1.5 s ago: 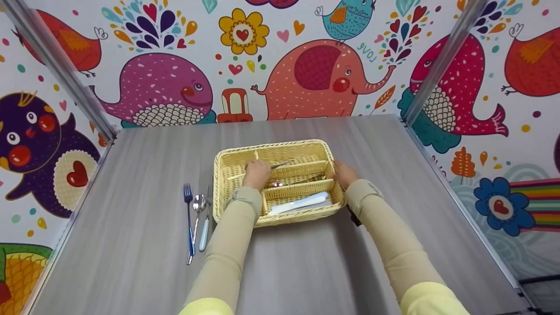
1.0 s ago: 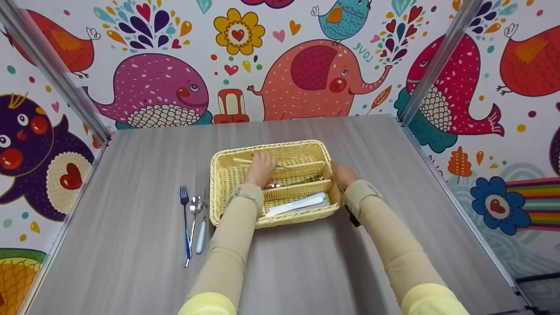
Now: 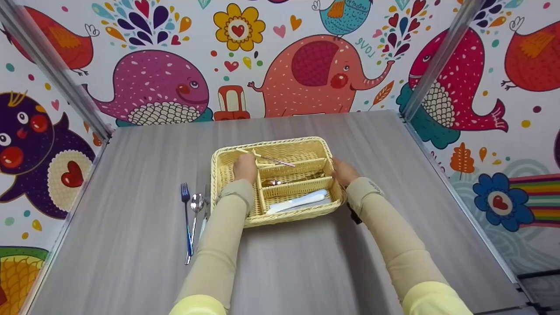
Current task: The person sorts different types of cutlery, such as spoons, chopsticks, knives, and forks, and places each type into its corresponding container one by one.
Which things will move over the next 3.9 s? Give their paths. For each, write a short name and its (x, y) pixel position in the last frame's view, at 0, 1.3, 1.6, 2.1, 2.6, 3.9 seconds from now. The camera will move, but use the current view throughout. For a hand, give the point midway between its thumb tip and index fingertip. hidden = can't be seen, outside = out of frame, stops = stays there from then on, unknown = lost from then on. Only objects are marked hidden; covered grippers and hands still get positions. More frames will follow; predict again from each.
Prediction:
pair of light chopsticks: (267, 158) (264, 157) (264, 158) (285, 158) (278, 164) (284, 160)
left hand: (253, 166) (213, 180) (213, 180) (214, 179) (214, 180) (182, 223)
right hand: (329, 167) (291, 174) (291, 172) (310, 168) (286, 167) (331, 172)

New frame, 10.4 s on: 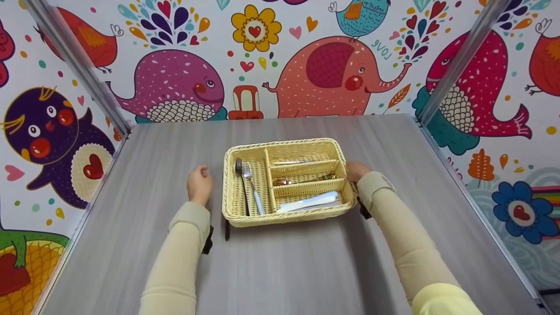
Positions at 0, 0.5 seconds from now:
left hand: (210, 176) (223, 211)

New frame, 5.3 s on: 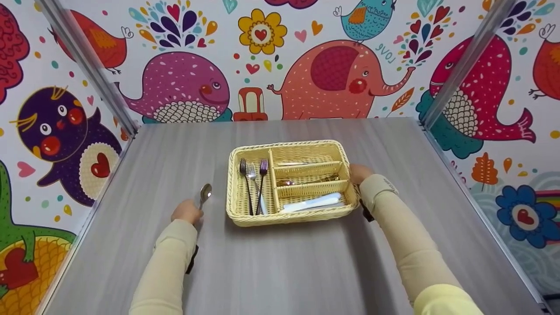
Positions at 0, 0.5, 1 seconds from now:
silver spoon: (201, 203) (223, 147) (297, 165)
left hand: (196, 218) (217, 165) (283, 172)

